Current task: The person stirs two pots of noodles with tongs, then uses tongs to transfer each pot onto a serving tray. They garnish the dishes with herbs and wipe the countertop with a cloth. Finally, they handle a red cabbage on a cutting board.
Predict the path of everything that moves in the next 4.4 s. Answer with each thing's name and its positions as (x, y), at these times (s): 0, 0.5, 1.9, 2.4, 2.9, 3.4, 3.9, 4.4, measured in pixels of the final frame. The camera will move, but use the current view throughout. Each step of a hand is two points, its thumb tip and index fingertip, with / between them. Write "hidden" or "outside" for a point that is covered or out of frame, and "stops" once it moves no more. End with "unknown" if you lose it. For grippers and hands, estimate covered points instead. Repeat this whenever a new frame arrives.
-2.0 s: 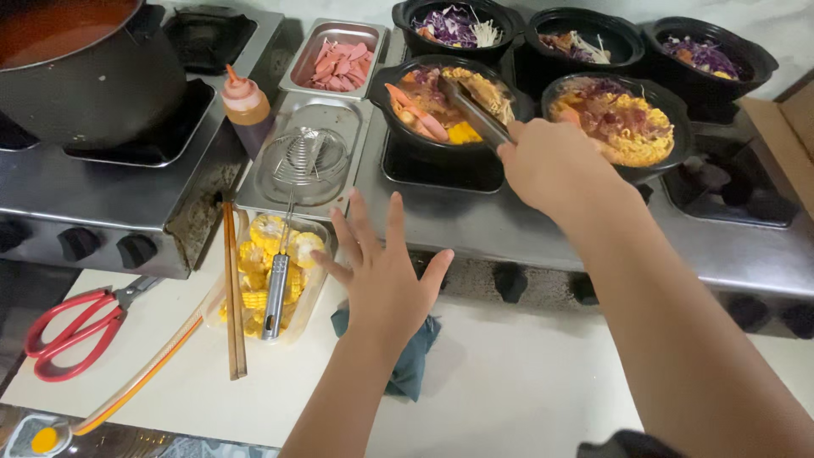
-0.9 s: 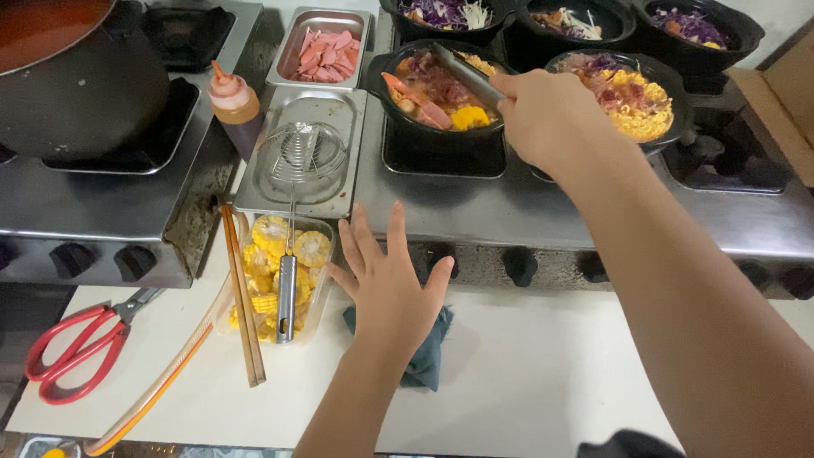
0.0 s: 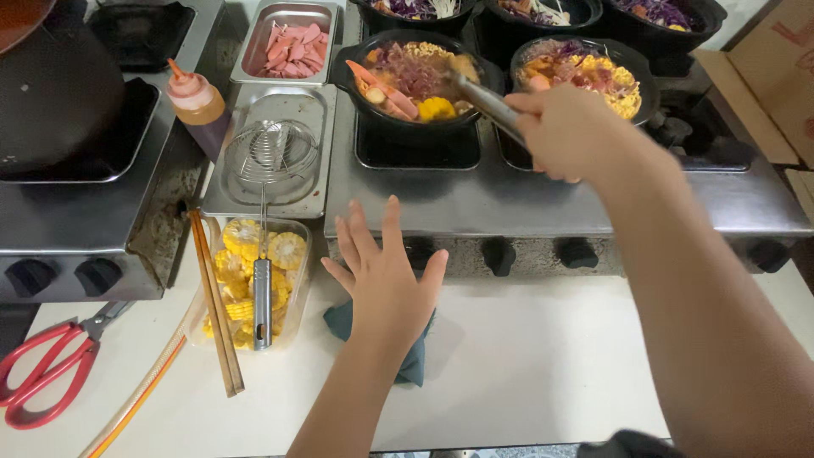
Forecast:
metal tongs: (492, 106) (464, 79) (412, 103) (483, 85) (483, 66) (464, 86) (492, 104) (466, 69)
left hand: (443, 259)/(391, 201) (442, 263)/(389, 206) (446, 264)/(394, 213) (450, 266)/(399, 215) (451, 266)/(402, 217) (445, 264)/(397, 217) (455, 268)/(408, 222) (454, 272)/(408, 226)
right hand: (521, 114)/(505, 100) (493, 89)/(476, 68) (448, 134)/(433, 119) (520, 107)/(506, 92) (527, 74)/(503, 57) (501, 99)/(481, 78) (525, 111)/(503, 99) (502, 87)/(487, 63)

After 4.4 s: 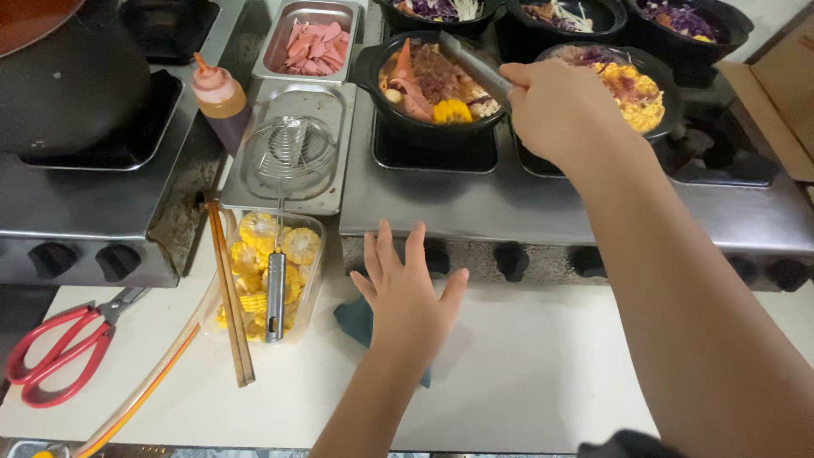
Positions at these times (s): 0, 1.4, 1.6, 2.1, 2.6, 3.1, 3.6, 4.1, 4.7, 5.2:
metal tongs: (483, 73) (482, 97) (498, 96) (470, 101) (475, 99) (464, 107) (491, 97) (469, 101) (502, 85) (490, 78)
right hand: (519, 92)/(505, 68) (528, 120)/(509, 95) (540, 115)/(523, 89) (512, 127)/(495, 100) (507, 125)/(492, 100) (501, 129)/(484, 104) (521, 123)/(507, 111) (511, 129)/(494, 101) (550, 111)/(528, 94) (538, 104)/(520, 83)

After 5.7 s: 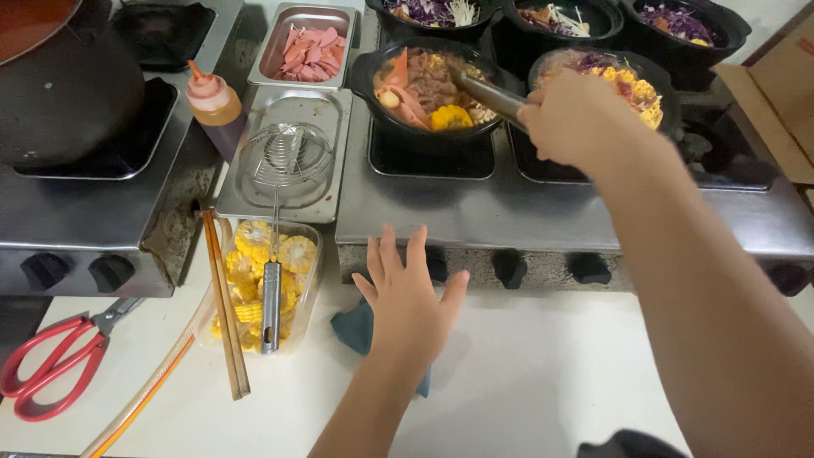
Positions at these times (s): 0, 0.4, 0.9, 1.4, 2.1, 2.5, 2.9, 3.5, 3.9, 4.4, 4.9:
metal tongs: (495, 98) (467, 95) (505, 96) (472, 92) (452, 95) (463, 91) (499, 99) (452, 91) (454, 91) (488, 101) (547, 94)
left hand: (462, 277)/(419, 230) (466, 280)/(423, 233) (468, 281)/(425, 233) (470, 284)/(426, 235) (453, 294)/(411, 244) (452, 287)/(409, 239) (460, 289)/(418, 242) (470, 291)/(427, 241) (469, 291)/(424, 240) (474, 300)/(431, 248) (489, 309)/(452, 253)
right hand: (528, 112)/(532, 122) (493, 106)/(499, 109) (543, 111)/(554, 112) (525, 113)/(525, 111) (490, 113)/(495, 99) (508, 109)/(505, 95) (531, 119)/(539, 116) (489, 103)/(496, 102) (502, 105)/(503, 102) (523, 111)/(524, 115) (603, 127)/(600, 135)

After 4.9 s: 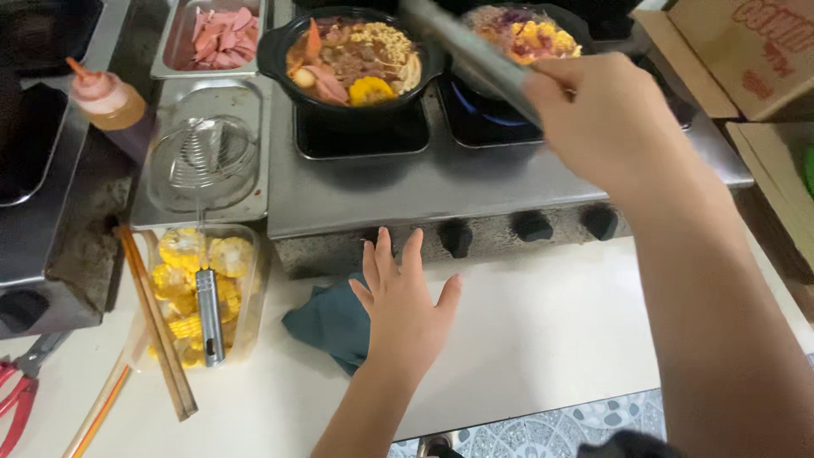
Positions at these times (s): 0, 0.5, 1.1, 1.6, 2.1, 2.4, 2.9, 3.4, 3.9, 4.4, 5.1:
metal tongs: (481, 57) (549, 83) (548, 78) (533, 33) (513, 65) (519, 76) (557, 83) (557, 68) (530, 91) (543, 64) (523, 95)
left hand: (457, 281)/(414, 231) (471, 288)/(430, 238) (471, 283)/(426, 236) (475, 278)/(430, 233) (482, 276)/(437, 234) (484, 278)/(441, 231) (492, 286)/(453, 236) (496, 283)/(457, 230) (502, 279)/(461, 228) (497, 282)/(459, 231) (497, 285)/(459, 236)
right hand: (538, 85)/(537, 94) (587, 111)/(581, 103) (596, 103)/(588, 94) (588, 50)/(579, 39) (558, 79)/(550, 65) (559, 88)/(555, 72) (600, 100)/(593, 92) (609, 82)/(599, 80) (567, 113)/(554, 105) (588, 90)/(583, 85) (565, 127)/(559, 114)

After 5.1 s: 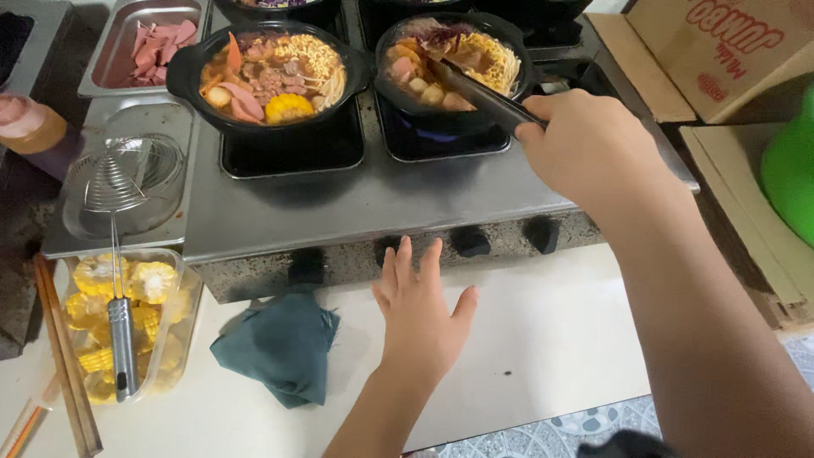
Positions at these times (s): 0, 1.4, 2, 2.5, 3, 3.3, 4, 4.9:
metal tongs: (488, 100) (501, 89) (505, 92) (529, 76) (509, 94) (542, 64) (511, 88) (501, 82)
left hand: (472, 293)/(433, 243) (470, 288)/(430, 239) (468, 280)/(427, 232) (471, 287)/(432, 237) (473, 288)/(435, 237) (474, 288)/(436, 237) (471, 288)/(432, 239) (447, 244)/(408, 195)
right hand: (530, 132)/(526, 119) (553, 115)/(548, 90) (552, 119)/(549, 96) (583, 106)/(582, 86) (549, 112)/(546, 110) (587, 85)/(586, 80) (549, 101)/(542, 105) (541, 93)/(536, 88)

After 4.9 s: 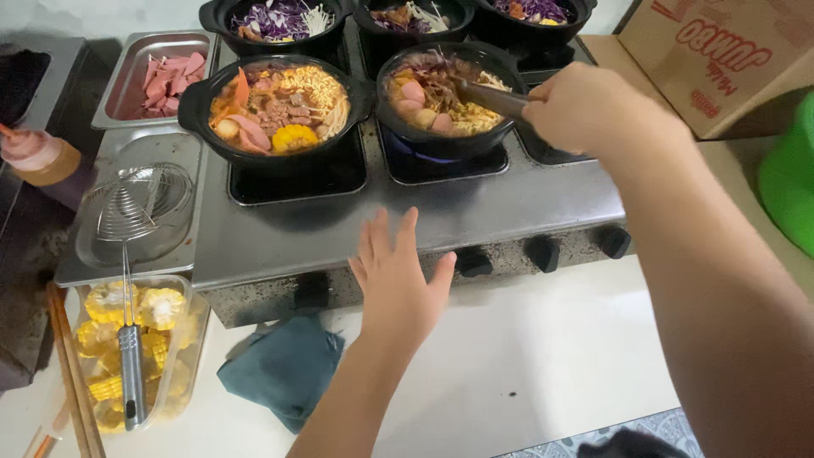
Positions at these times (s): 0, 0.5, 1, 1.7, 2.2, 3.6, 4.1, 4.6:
metal tongs: (499, 100) (509, 112) (506, 98) (499, 98) (512, 110) (520, 106) (544, 109) (526, 105)
left hand: (450, 260)/(410, 212) (450, 254)/(410, 207) (454, 271)/(413, 223) (455, 276)/(414, 231) (471, 279)/(434, 237) (470, 282)/(430, 237) (477, 281)/(440, 236) (473, 277)/(436, 230)
right hand: (538, 110)/(532, 105) (551, 119)/(538, 116) (538, 104)/(533, 96) (548, 106)/(542, 93) (553, 120)/(546, 103) (557, 117)/(555, 119) (616, 101)/(638, 99) (596, 102)/(621, 123)

